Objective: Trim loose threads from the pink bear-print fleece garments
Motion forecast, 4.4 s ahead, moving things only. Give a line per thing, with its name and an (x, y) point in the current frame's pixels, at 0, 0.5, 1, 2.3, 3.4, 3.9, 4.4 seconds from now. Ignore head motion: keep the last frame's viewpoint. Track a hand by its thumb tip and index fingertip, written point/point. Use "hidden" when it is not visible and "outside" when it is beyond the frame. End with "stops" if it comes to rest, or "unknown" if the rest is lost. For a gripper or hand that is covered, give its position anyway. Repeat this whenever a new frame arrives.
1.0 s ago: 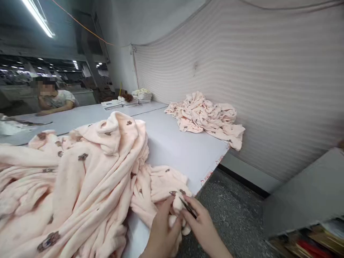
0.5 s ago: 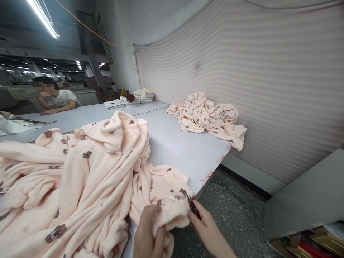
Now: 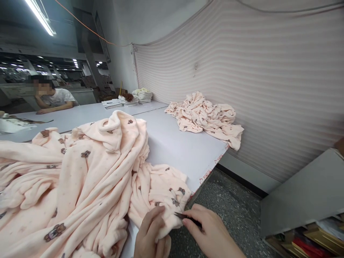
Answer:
black thread snips: (188, 219) (184, 219) (182, 224) (183, 218) (175, 215) (188, 215) (181, 207)
pink bear-print fleece garment: (160, 197) (159, 198) (159, 197) (159, 196) (159, 202) (153, 201) (157, 194)
left hand: (158, 230)/(166, 221) (159, 230)/(161, 237) (160, 230)/(160, 243) (163, 224)/(161, 232) (155, 205)/(163, 199) (128, 193)/(123, 191) (166, 235)/(166, 216)
right hand: (186, 218)/(181, 221) (181, 220)/(174, 216) (179, 226)/(171, 221) (181, 221)/(178, 209) (178, 216)/(169, 207) (186, 219)/(180, 202) (173, 207)/(172, 213)

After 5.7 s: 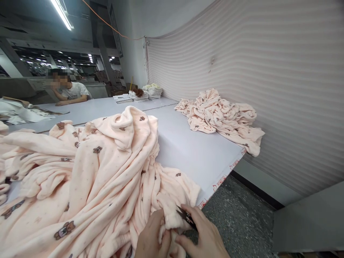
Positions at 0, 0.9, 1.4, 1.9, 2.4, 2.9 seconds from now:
black thread snips: (187, 217) (182, 207) (199, 206) (193, 200) (183, 210) (187, 197)
pink bear-print fleece garment: (168, 202) (168, 206) (166, 200) (164, 196) (159, 204) (161, 201)
left hand: (167, 228)/(171, 215) (163, 226)/(172, 214) (153, 214)/(155, 217) (176, 238)/(175, 223) (167, 219)/(171, 211) (172, 207)/(176, 209)
right hand: (183, 230)/(180, 210) (179, 209)/(174, 209) (190, 209)/(185, 202) (191, 200)/(188, 203) (185, 210)/(178, 205) (186, 199)/(182, 193)

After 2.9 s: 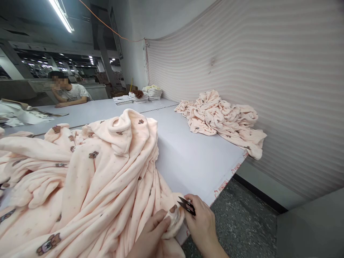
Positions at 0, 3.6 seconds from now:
black thread snips: (188, 206) (201, 183)
pink bear-print fleece garment: (160, 211) (128, 177)
left hand: (171, 218)/(175, 220) (163, 220)/(170, 200)
right hand: (186, 208)/(182, 201) (184, 181)/(186, 183)

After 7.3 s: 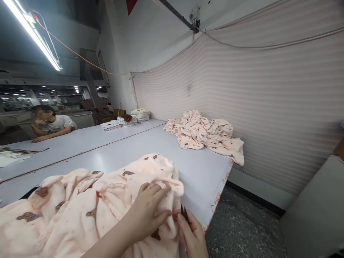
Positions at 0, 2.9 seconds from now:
black thread snips: (185, 214) (194, 204)
left hand: (163, 213)/(170, 193) (161, 225)/(168, 226)
right hand: (181, 211)/(176, 210) (185, 203)/(185, 209)

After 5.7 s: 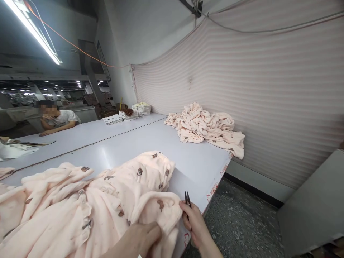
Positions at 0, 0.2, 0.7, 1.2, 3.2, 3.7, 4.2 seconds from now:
black thread snips: hidden (183, 209) (180, 220) (179, 203) (147, 252) (155, 226) hidden
pink bear-print fleece garment: hidden (118, 211) (116, 216) (116, 218) (87, 252) (99, 237) (90, 244)

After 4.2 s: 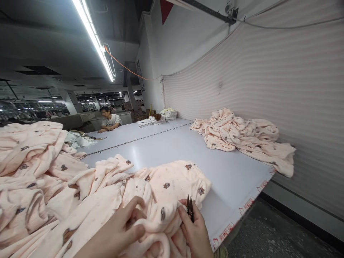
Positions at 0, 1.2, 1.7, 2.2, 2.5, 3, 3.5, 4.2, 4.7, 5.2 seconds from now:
black thread snips: hidden (209, 228) (207, 185) (196, 214) (201, 218) (187, 221) (188, 218) (189, 229) (186, 220) (184, 234)
pink bear-print fleece garment: (148, 208) (151, 215) (142, 219) (152, 211) (153, 212) (153, 215) (149, 219) (149, 215) (154, 211) (151, 214)
left hand: (145, 229)/(150, 217) (179, 251)/(182, 257) unknown

